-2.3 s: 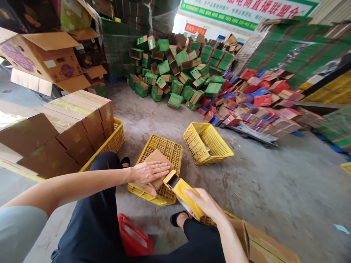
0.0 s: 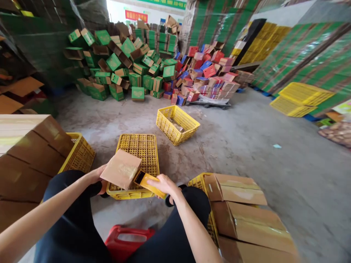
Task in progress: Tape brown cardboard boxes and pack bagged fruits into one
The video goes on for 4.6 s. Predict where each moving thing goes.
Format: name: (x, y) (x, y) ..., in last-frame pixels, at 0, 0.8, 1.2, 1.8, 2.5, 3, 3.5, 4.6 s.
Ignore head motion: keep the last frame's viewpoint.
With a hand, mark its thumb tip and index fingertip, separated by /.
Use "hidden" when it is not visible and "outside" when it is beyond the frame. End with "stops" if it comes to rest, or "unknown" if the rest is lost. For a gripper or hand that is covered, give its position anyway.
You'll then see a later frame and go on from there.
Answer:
small brown cardboard box: (121, 169) (134, 177) (134, 178) (134, 177) (135, 176) (136, 176) (138, 176) (136, 173)
yellow tape dispenser: (150, 183) (152, 178) (144, 175) (144, 174) (150, 177) (152, 176) (158, 181) (156, 180)
left hand: (112, 153)/(119, 155) (112, 170)/(123, 170) (102, 159)/(110, 157) (128, 186)/(130, 163) (132, 190)/(135, 166) (136, 190)/(139, 167) (136, 190)/(142, 171) (137, 187)/(143, 169)
right hand: (148, 180)/(151, 187) (147, 175)/(156, 182) (139, 170)/(145, 177) (139, 169)/(145, 176) (145, 172)/(151, 179) (149, 172)/(155, 179) (154, 175)/(161, 183) (152, 173)/(157, 182)

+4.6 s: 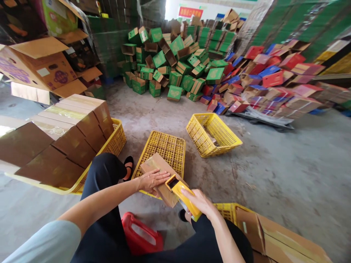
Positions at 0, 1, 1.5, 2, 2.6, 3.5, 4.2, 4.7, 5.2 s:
yellow tape dispenser: (184, 197) (184, 200) (185, 199) (193, 212) (194, 212) (195, 218) (201, 230) (197, 222) (194, 213)
left hand: (160, 194)/(170, 177) (158, 184)/(168, 176) (162, 194)/(173, 178) (161, 198)/(174, 181) (166, 203)/(179, 186) (167, 208)/(181, 191) (168, 209)/(180, 191) (170, 187)/(173, 172) (154, 155)/(151, 156)
right hand: (181, 188)/(185, 200) (183, 190)/(185, 201) (184, 188)/(185, 199) (191, 202)/(192, 211) (193, 206)/(195, 215) (194, 212)/(195, 220) (200, 222)/(202, 233) unknown

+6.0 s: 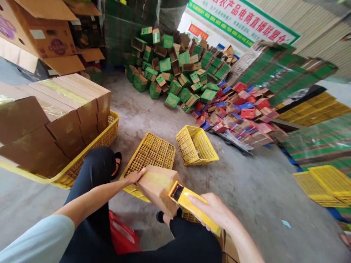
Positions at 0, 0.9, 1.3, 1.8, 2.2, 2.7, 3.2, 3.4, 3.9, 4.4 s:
small brown cardboard box: (160, 188) (158, 177) (159, 176) (163, 177) (167, 177) (168, 176) (165, 174) (164, 173) (167, 178) (166, 174)
yellow tape dispenser: (194, 207) (181, 187) (186, 202) (185, 202) (184, 201) (184, 204) (183, 204) (186, 209) (183, 212) (188, 217)
left hand: (147, 167)/(146, 176) (162, 178)/(170, 164) (162, 180)/(170, 167) (163, 197)/(178, 178) (165, 196)/(174, 180) (163, 197)/(177, 178) (163, 198)/(176, 177) (162, 199)/(175, 177) (164, 203)/(179, 187) (163, 199)/(176, 183)
right hand: (187, 196)/(196, 210) (182, 180)/(183, 192) (189, 193)/(187, 203) (190, 195)/(185, 202) (190, 201)/(181, 205) (189, 202)/(182, 206) (189, 201)/(180, 207) (191, 207)/(183, 213) (187, 207)/(179, 211) (195, 215)/(186, 220)

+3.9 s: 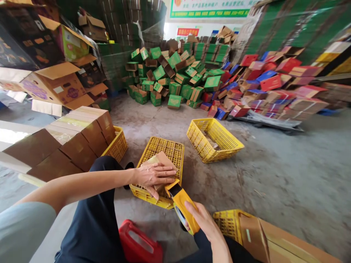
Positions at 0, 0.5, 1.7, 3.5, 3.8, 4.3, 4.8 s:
small brown cardboard box: (159, 172) (158, 168) (157, 172) (155, 177) (158, 179) stops
yellow tape dispenser: (183, 207) (190, 213) (178, 204) (163, 175) (170, 180) (175, 188) (175, 187)
left hand: (159, 199)/(175, 180) (158, 194)/(172, 177) (156, 152)/(158, 152) (151, 179)/(153, 163) (151, 184)/(154, 165) (151, 191)/(159, 171) (152, 191)/(160, 173)
right hand: (184, 199)/(182, 207) (195, 208)/(192, 218) (176, 196)/(178, 206) (159, 165)/(163, 176) (167, 172)/(171, 182) (173, 178)/(176, 189) (173, 180)/(176, 191)

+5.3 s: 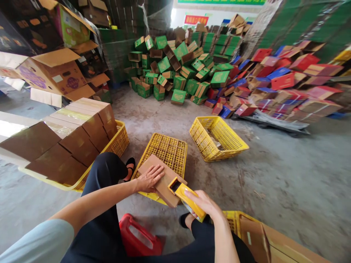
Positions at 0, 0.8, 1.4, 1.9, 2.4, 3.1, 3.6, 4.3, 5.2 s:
small brown cardboard box: (161, 180) (162, 172) (162, 172) (163, 173) (163, 173) (164, 173) (163, 173) (164, 174) (164, 184)
yellow tape dispenser: (187, 199) (183, 191) (191, 202) (193, 204) (199, 212) (206, 224) (200, 217) (195, 209) (190, 197)
left hand: (157, 194)/(165, 173) (162, 187)/(171, 175) (163, 194)/(172, 176) (168, 205)/(178, 183) (166, 206)/(180, 188) (168, 210)/(181, 191) (169, 215)/(183, 194) (152, 156)/(150, 157) (143, 159)/(148, 164)
right hand: (184, 190)/(187, 201) (181, 185)/(183, 195) (190, 194)/(192, 206) (191, 194)/(192, 206) (197, 202)/(198, 215) (206, 214)/(206, 230) (197, 207)/(201, 222) (192, 201)/(197, 214) (185, 185)/(194, 202)

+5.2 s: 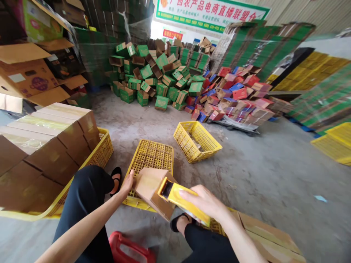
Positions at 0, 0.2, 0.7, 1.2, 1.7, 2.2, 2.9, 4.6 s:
small brown cardboard box: (155, 191) (146, 180) (142, 178) (145, 178) (147, 178) (149, 176) (147, 174) (164, 198)
yellow tape dispenser: (184, 201) (167, 184) (160, 182) (173, 198) (174, 201) (181, 207) (181, 207) (190, 211)
left hand: (133, 167)/(137, 172) (134, 160)/(140, 156) (146, 183)/(151, 158) (144, 192)/(154, 164) (146, 201)/(160, 178) (148, 198)/(161, 180) (155, 195)/(165, 181) (146, 167)/(156, 182)
right hand: (178, 190)/(188, 205) (162, 174)/(170, 186) (157, 174)/(163, 186) (172, 188)/(173, 199) (177, 193)/(177, 202) (183, 201)/(180, 208) (185, 202)/(181, 209) (193, 202)/(190, 211)

